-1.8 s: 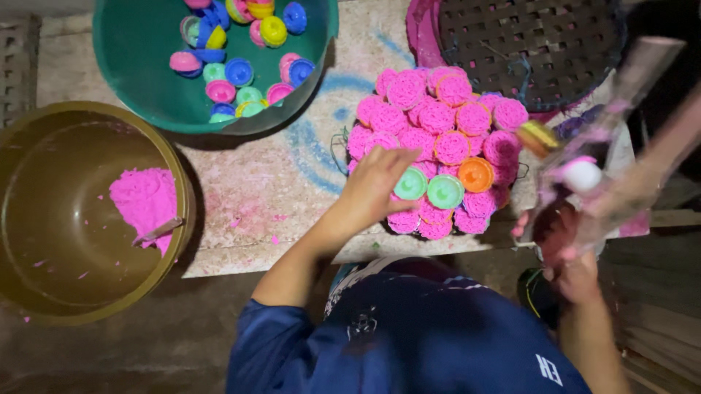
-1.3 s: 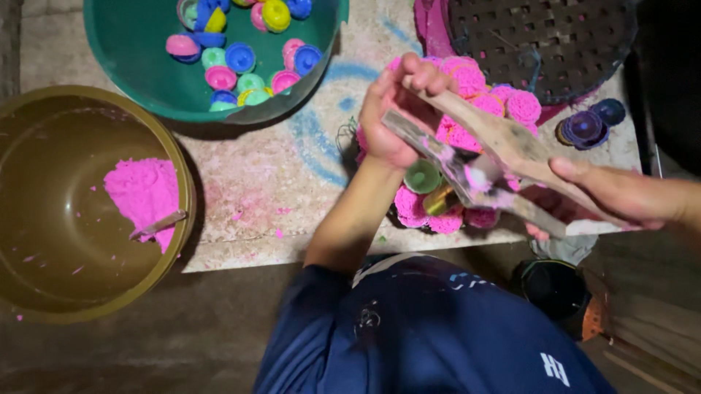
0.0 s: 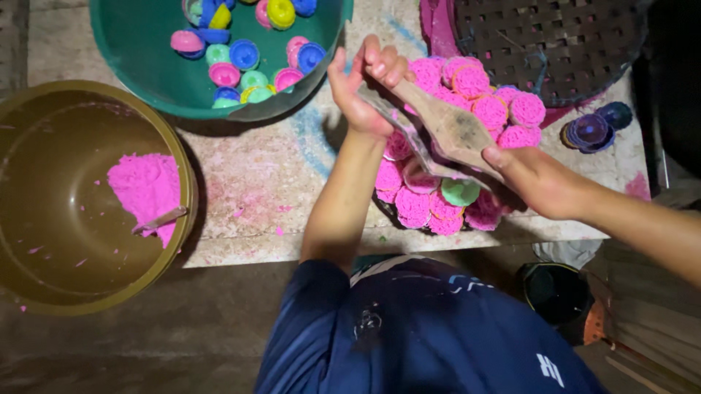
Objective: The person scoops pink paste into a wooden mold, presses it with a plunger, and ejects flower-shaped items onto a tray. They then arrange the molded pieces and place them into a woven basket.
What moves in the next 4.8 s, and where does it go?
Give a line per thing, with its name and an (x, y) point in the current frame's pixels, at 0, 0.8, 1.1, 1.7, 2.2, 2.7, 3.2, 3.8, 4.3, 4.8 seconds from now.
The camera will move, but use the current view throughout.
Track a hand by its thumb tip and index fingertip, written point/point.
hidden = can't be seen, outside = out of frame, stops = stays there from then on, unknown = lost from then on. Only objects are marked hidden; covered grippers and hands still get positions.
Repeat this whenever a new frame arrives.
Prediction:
wooden press with white plunger and brass nozzle: (451, 137) (475, 126) (496, 105) (509, 161) (490, 155) (492, 151) (509, 146) (557, 121) (437, 308) (233, 347)
left hand: (340, 51)/(366, 66) (371, 58)/(419, 61) (407, 169)/(409, 119) (422, 75)/(437, 93) (415, 79)/(422, 98) (422, 76)/(423, 97) (431, 69)/(436, 82) (442, 192)/(476, 161) (459, 328)/(483, 298) (205, 299)/(212, 280)
right hand: (492, 150)/(498, 192) (519, 143)/(505, 167) (540, 131)/(520, 156) (559, 166)/(556, 216) (531, 171)/(530, 196) (534, 166)/(535, 186) (553, 162)/(551, 179) (608, 149)/(588, 181) (500, 326)/(499, 266) (250, 359)/(269, 326)

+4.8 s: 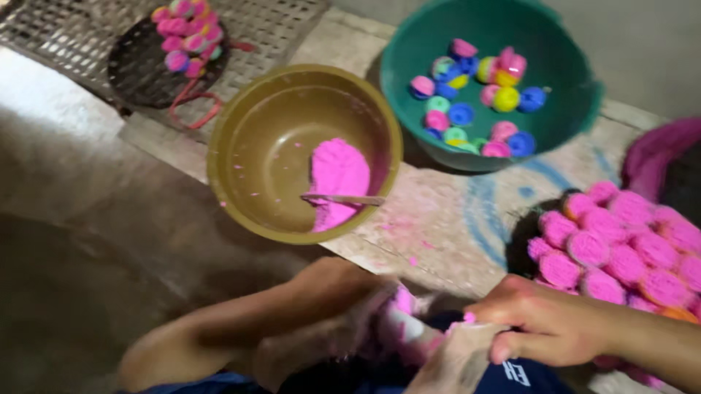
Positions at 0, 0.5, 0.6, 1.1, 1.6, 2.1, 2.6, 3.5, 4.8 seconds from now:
wooden press with white plunger and brass nozzle: (411, 339) (282, 163) (252, 175) (249, 192) (244, 189) (303, 175) (263, 149) (308, 152) (248, 126)
flat wooden spatula: (343, 199) (343, 199) (324, 196) (350, 213) (347, 213) (319, 178) (280, 145) (328, 159) (309, 176)
left hand: (376, 283)/(386, 270) (285, 215)/(297, 210) (276, 205)/(271, 194) (267, 187)/(239, 175) (266, 182)/(224, 165) (316, 194)/(298, 152) (284, 156)/(248, 126) (306, 162)/(295, 122) (263, 135)/(253, 115)
right hand: (491, 360)/(484, 341) (352, 135)/(325, 109) (345, 194)/(338, 173) (373, 206)/(369, 209) (373, 201)/(360, 205) (333, 182)/(332, 178) (325, 171)/(302, 146) (337, 164)/(334, 161) (333, 188)/(328, 176)

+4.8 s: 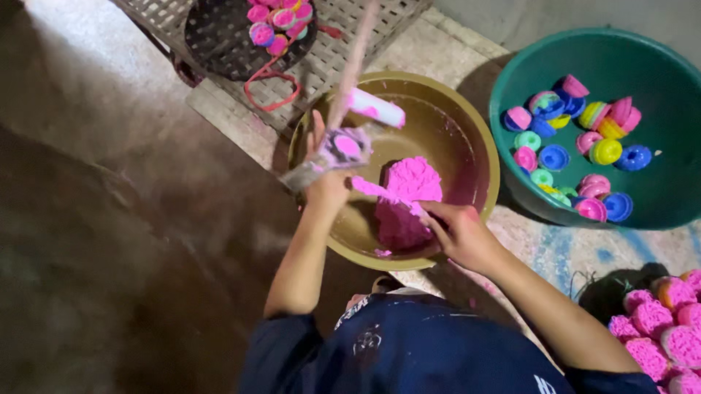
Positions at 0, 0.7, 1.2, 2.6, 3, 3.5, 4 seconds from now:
wooden press with white plunger and brass nozzle: (345, 134) (682, 366) outside outside outside outside outside
flat wooden spatula: (394, 198) (407, 226) stops
left hand: (358, 147)/(354, 124) (593, 374)/(605, 339) outside outside outside outside outside
right hand: (427, 222)/(421, 207) outside outside outside outside outside outside

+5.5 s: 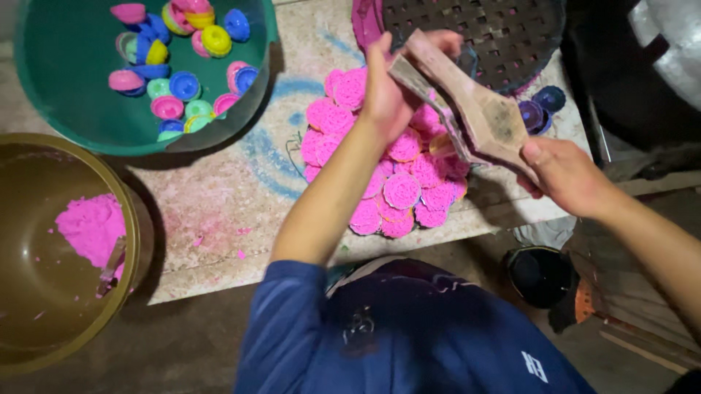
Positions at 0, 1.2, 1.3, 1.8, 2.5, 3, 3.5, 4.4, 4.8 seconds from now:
wooden press with white plunger and brass nozzle: (480, 120) (523, 195) (519, 196) (508, 181) (517, 185) (524, 189) stops
yellow plastic cup mold: hidden hidden hidden hidden hidden (247, 66) (361, 108) (369, 105) (369, 105)
blue plastic cup mold: (246, 80) (246, 80) (246, 80) (246, 80) (238, 87) (269, 59) (383, 106) (414, 104) (414, 104)
blue plastic cup mold: (184, 86) (184, 86) (184, 86) (184, 86) (167, 92) (206, 93) (210, 43) (402, 154) (434, 144)
mint green plastic cup mold: hidden hidden hidden hidden hidden hidden (224, 42) (386, 171) (390, 168)
left hand: (403, 51)/(427, 49) (284, 198)/(273, 182) (287, 199)/(277, 184) (267, 210)/(256, 193) (169, 103)/(165, 83) (199, 94)/(201, 80) (223, 68)/(211, 23) (395, 182)/(394, 115) (391, 193)/(386, 127)
right hand: (530, 143)/(522, 176) (519, 222)/(551, 228) (519, 223)/(553, 227) (510, 206)/(545, 206) (242, 71)/(229, 67) (275, 51)/(271, 41) (396, 98)/(398, 88) (417, 143)/(419, 133) (450, 135)/(451, 126)

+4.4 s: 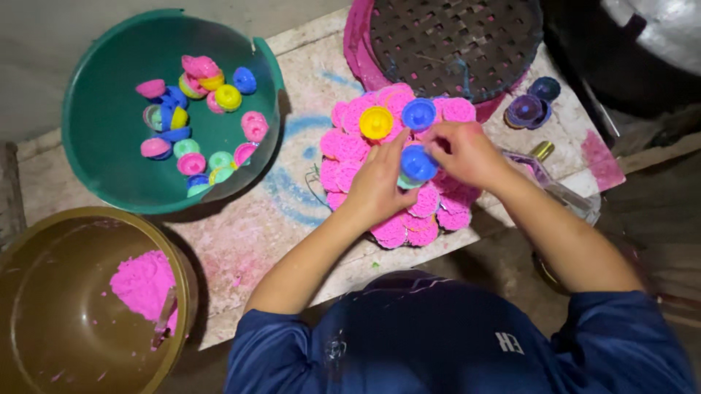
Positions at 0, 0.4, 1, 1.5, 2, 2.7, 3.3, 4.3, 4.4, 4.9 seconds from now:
wooden press with white plunger and brass nozzle: (542, 181) (542, 181) (524, 175) (595, 184) (624, 176) outside outside outside outside outside
flat wooden spatula: (164, 318) (164, 318) (164, 318) (164, 318) (164, 318) (164, 318) (164, 318) (196, 319) (198, 325) (159, 305)
blue plastic cup mold: (418, 163) (446, 149) (475, 132) (462, 138) (451, 152) (343, 260) hidden hidden hidden hidden
mint green plastic cup mold: (407, 181) (410, 177) (434, 177) hidden hidden (321, 277) hidden hidden hidden hidden
left hand: (416, 190)/(404, 129) (414, 201)/(398, 142) (443, 180)/(442, 150) (455, 127)/(452, 126) (441, 147)/(439, 143) (285, 362)/(279, 334) outside (73, 386)/outside (77, 383)/outside (45, 385)/outside
right hand: (429, 151)/(429, 141) (459, 138)/(458, 129) (539, 210)/(559, 188) (582, 224)/(604, 211) (602, 224)/(611, 210) outside/(310, 359) (21, 338)/(1, 354) (180, 308)/(185, 302) (180, 312)/(188, 305) (157, 289)/(166, 288)

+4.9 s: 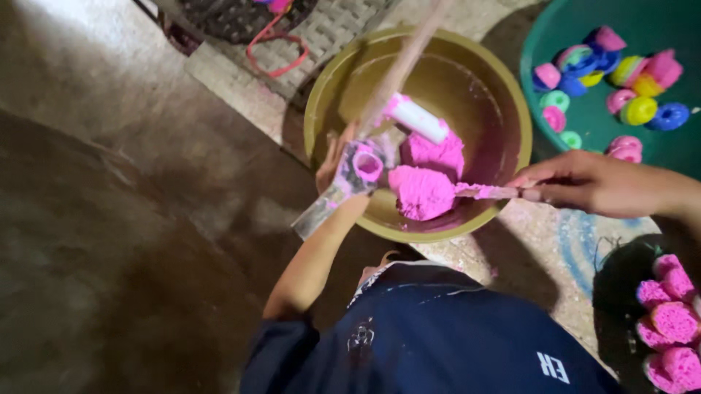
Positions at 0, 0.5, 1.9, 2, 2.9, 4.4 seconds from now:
wooden press with white plunger and brass nozzle: (367, 153) (438, 186) (407, 139) (381, 116) (355, 72) outside
flat wooden spatula: (471, 190) (461, 188) (452, 159) (466, 121) (428, 176) (499, 195)
left hand: (390, 154)/(375, 118) (445, 192)/(455, 180) (414, 146)/(413, 136) (402, 123)/(391, 99) (373, 93)/(364, 81) outside
right hand: (529, 196)/(509, 195) (485, 213)/(472, 192) (515, 190)/(495, 158) (550, 156)/(535, 125) (460, 205)/(444, 174) outside

